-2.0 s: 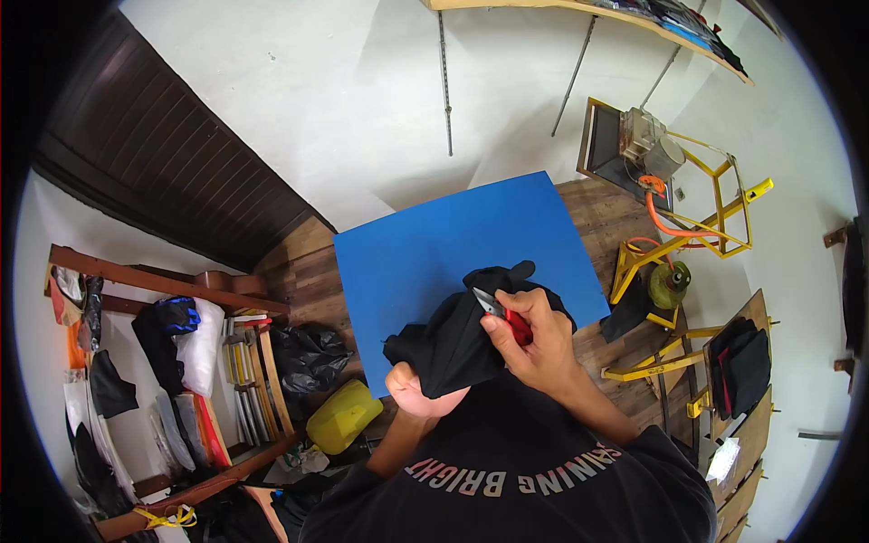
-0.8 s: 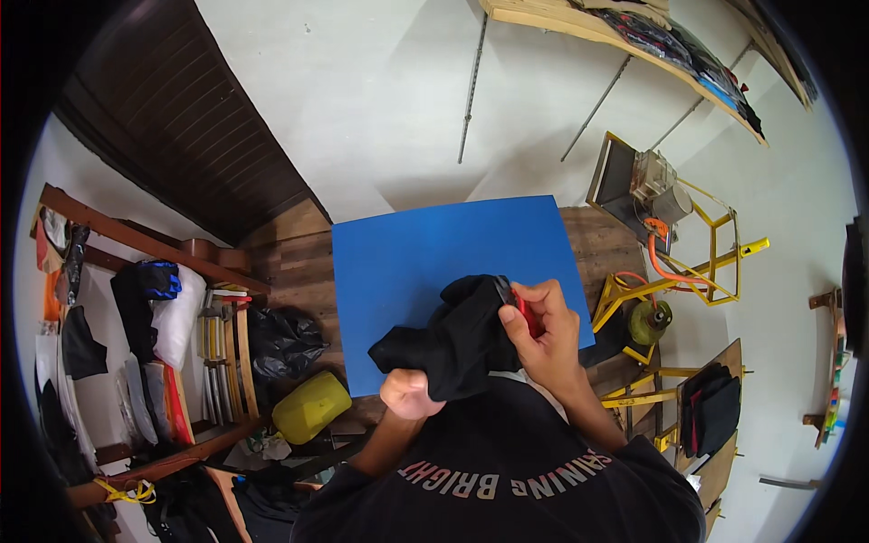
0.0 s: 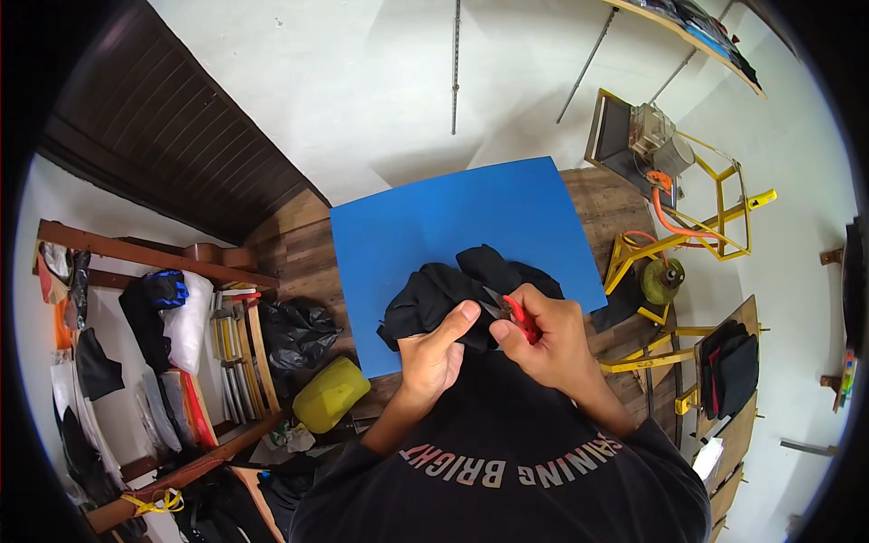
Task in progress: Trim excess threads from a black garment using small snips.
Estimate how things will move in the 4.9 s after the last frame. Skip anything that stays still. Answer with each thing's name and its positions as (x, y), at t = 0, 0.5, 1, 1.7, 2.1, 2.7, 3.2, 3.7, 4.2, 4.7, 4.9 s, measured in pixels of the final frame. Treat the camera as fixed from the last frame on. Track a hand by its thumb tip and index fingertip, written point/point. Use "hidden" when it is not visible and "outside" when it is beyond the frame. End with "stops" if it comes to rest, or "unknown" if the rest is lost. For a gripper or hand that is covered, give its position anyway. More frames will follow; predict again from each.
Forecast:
black garment: (451, 295) (450, 292) (450, 289) (452, 288) (452, 288) (448, 289) (492, 262) (502, 280) (459, 280) (432, 271) (451, 277)
red thread snips: (512, 311) (502, 314) (501, 312) (499, 313) (499, 313) (525, 288) (630, 232) (579, 209) (526, 275) (530, 289) (563, 268)
left hand: (474, 303)/(448, 308) (473, 307)/(444, 317) (469, 310)/(441, 318) (470, 307)/(441, 319) (471, 308)/(442, 319) (477, 303)/(441, 313) (499, 298)/(497, 279) (482, 293)/(466, 300) (338, 269)/(444, 227) (263, 253)/(400, 184) (420, 260)/(423, 214)
right hand: (492, 326)/(513, 321) (485, 322)/(508, 327) (482, 326)/(505, 321) (479, 326)/(501, 312) (479, 326)/(502, 315) (494, 303)/(511, 295) (603, 232)/(610, 245) (570, 205)/(567, 201) (504, 286)/(502, 271) (493, 297)/(508, 281) (525, 267)/(537, 258)

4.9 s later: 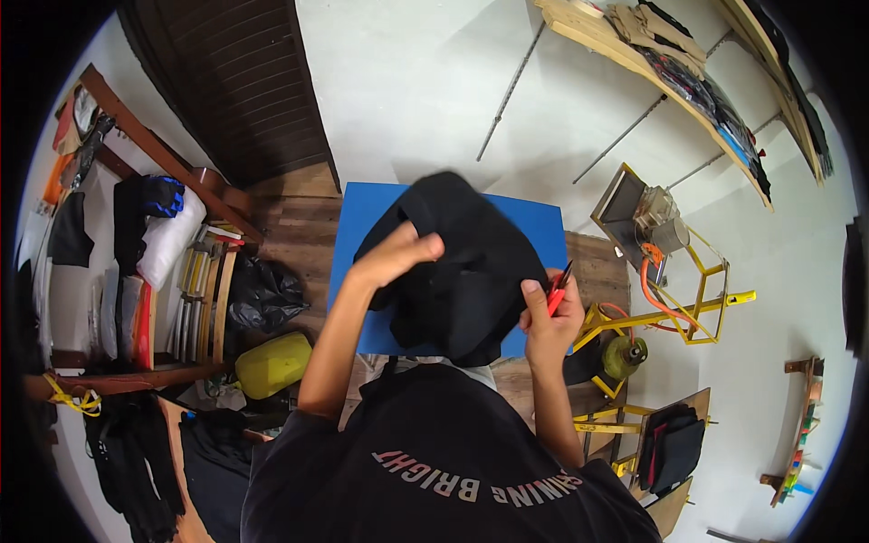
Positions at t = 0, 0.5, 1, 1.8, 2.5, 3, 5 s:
black garment: (459, 271) (476, 291) (446, 294) (468, 302) (466, 291) (474, 284) (466, 285)
red thread snips: (558, 291) (599, 255) (521, 294) (547, 235) (565, 281) (532, 262) (507, 302)
left hand: (442, 244)/(447, 215) (430, 308)/(457, 285) (413, 273)/(438, 258) (439, 286)/(458, 292) (436, 257)/(460, 259) (473, 296)/(477, 279) (468, 301)/(459, 315)
right hand: (527, 279)/(538, 278) (576, 252)/(577, 246) (497, 286)/(505, 274) (524, 231)/(519, 231) (540, 266)/(552, 260) (511, 263)/(511, 255) (497, 302)/(515, 315)

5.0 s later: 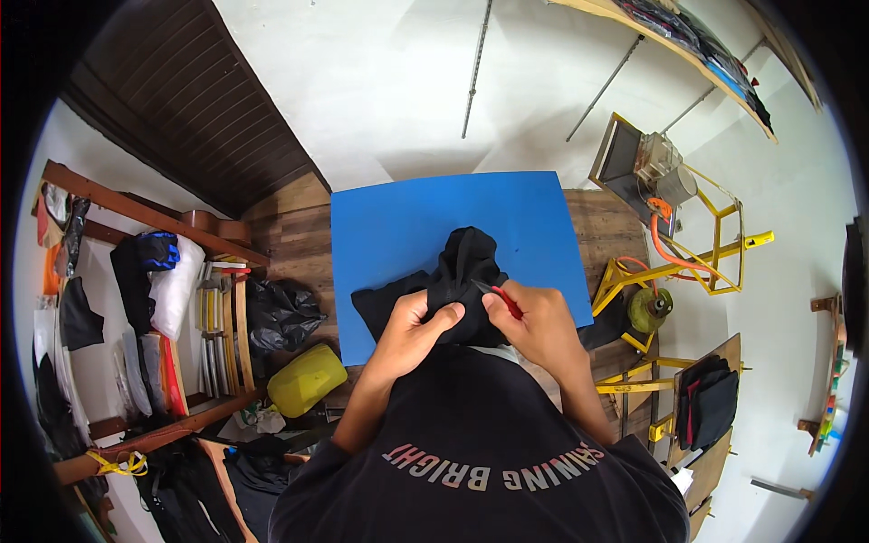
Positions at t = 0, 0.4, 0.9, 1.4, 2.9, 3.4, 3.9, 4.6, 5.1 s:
black garment: (455, 285) (456, 286) (455, 287) (452, 281) (443, 276) (439, 275) (441, 271) (447, 276) (447, 278)
red thread snips: (501, 296) (512, 291) (514, 296) (503, 298) (475, 310) (477, 308) (482, 287) (481, 298) (493, 276)
left hand: (460, 303)/(453, 318) (461, 309)/(453, 323) (464, 312)/(458, 320) (438, 298)/(454, 287) (429, 294)/(451, 278) (431, 294)/(439, 288) (443, 300)/(461, 284) (447, 304)/(465, 296) (453, 301)/(466, 299)
right hand: (490, 299)/(513, 308) (501, 296)/(523, 305) (504, 298)/(525, 303) (488, 308)/(507, 305) (457, 319)/(482, 317) (460, 318)/(486, 315) (461, 295)/(486, 294) (463, 311)/(489, 306) (484, 283)/(497, 301)

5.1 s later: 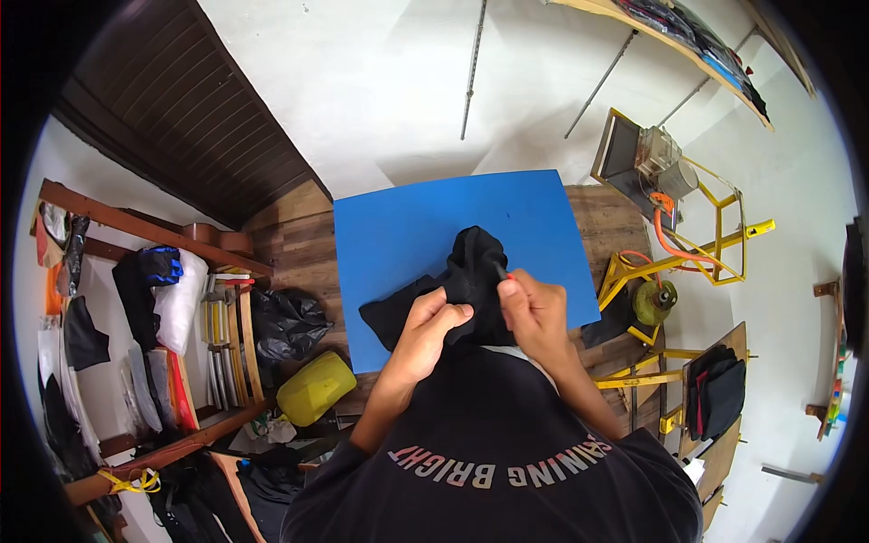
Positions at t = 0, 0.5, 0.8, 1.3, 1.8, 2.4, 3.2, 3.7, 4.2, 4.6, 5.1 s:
black garment: (459, 282) (463, 279) (464, 280) (469, 280) (446, 295) (449, 293) (513, 305) (564, 341) (559, 355) (566, 354) (555, 347)
red thread snips: (504, 278) (497, 299) (499, 290) (541, 267) (500, 308) (562, 235) (612, 252) (585, 366) (594, 357) (602, 350) (597, 334)
left hand: (467, 305)/(478, 302) (471, 303)/(486, 296) (476, 305)/(489, 298) (481, 298)/(476, 320) (439, 304)/(437, 330) (463, 306)/(485, 295) (521, 320)/(557, 300) (542, 367)/(583, 356) (550, 385)/(576, 342) (546, 378)/(575, 338) (531, 377)/(556, 324)
right hand: (496, 286)/(509, 303) (480, 309)/(501, 309) (493, 296)/(507, 309) (507, 273)/(520, 271) (484, 314)/(488, 324) (544, 244)/(541, 241) (603, 251)/(594, 250) (572, 374)/(589, 361) (586, 363)/(598, 358) (591, 358)/(604, 355) (588, 338)/(597, 338)

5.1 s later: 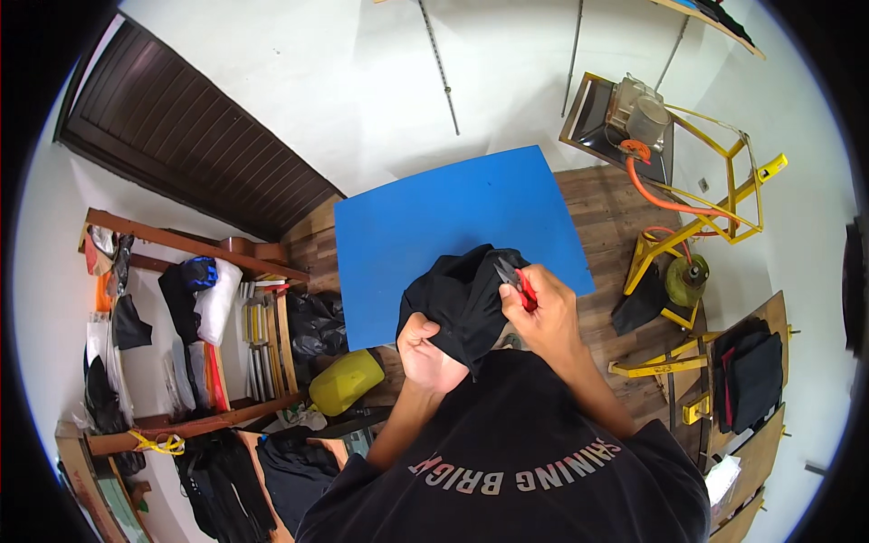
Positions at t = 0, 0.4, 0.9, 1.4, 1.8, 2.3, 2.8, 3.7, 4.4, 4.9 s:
black garment: (462, 296) (460, 280) (446, 262) (444, 269) (450, 289) (467, 281) (465, 301) (353, 157) (461, 250) (455, 249)
red thread snips: (519, 282) (517, 261) (515, 230) (542, 220) (558, 242) (592, 221) (526, 194) (528, 248) (574, 259) (568, 259)
left hand: (431, 324)/(465, 273) (426, 303)/(460, 256) (429, 277)/(465, 241) (457, 281)/(494, 249) (503, 302)/(497, 325) (479, 284)/(505, 281) (514, 282)/(514, 254) (201, 62)/(213, 57) (458, 283)/(447, 293) (448, 232)/(446, 249)
right hand: (506, 287)/(521, 288) (505, 262)/(520, 263) (500, 237)/(516, 237) (516, 221)/(527, 226) (536, 240)/(546, 254) (566, 221)/(567, 231) (498, 197)/(499, 205) (507, 246)/(513, 245) (561, 256)/(566, 255) (551, 262)/(559, 259)

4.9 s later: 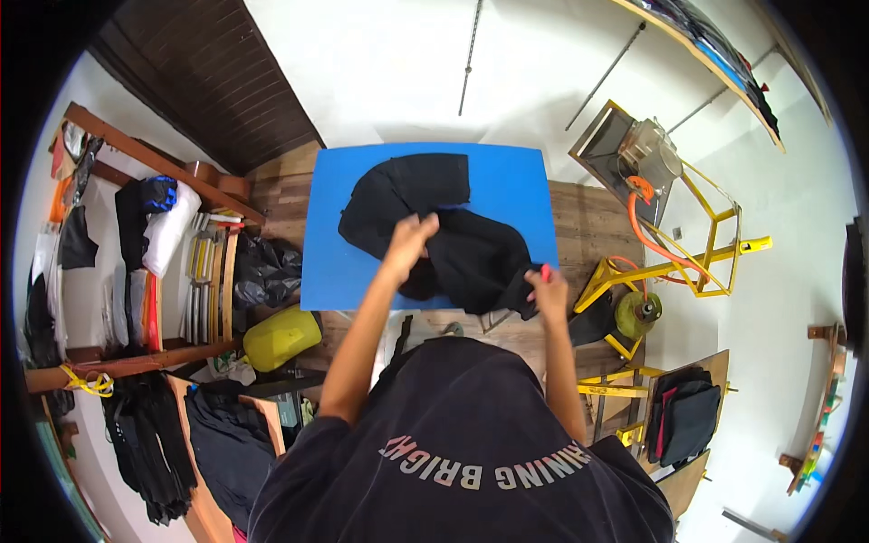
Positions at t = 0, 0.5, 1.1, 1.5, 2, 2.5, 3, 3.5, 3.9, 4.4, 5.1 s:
black garment: (437, 233) (429, 223) (426, 218) (421, 226) (361, 247) (373, 248) (383, 257) (379, 256) (389, 250) (380, 255) (378, 262)
red thread snips: (546, 273) (543, 299) (537, 297) (526, 251) (450, 220) (470, 227) (489, 245) (501, 250) (487, 309) (474, 307) (480, 316)
left hand: (436, 215)/(429, 232) (470, 257)/(464, 259) (451, 242)/(454, 243) (412, 249)/(429, 245) (283, 288)/(293, 288) (360, 280)/(362, 281) (381, 258)/(426, 263) (425, 270)/(435, 286) (441, 271)/(440, 287) (438, 292)/(434, 310) (443, 307)/(433, 325)
right hand: (529, 272)/(537, 271) (541, 279)/(543, 284) (537, 276)/(534, 277) (520, 239)/(517, 236) (429, 220)/(428, 216) (432, 232)/(438, 209) (449, 255)/(459, 221) (479, 265)/(486, 233) (470, 316)/(487, 284) (453, 315)/(477, 282) (457, 317)/(479, 294)

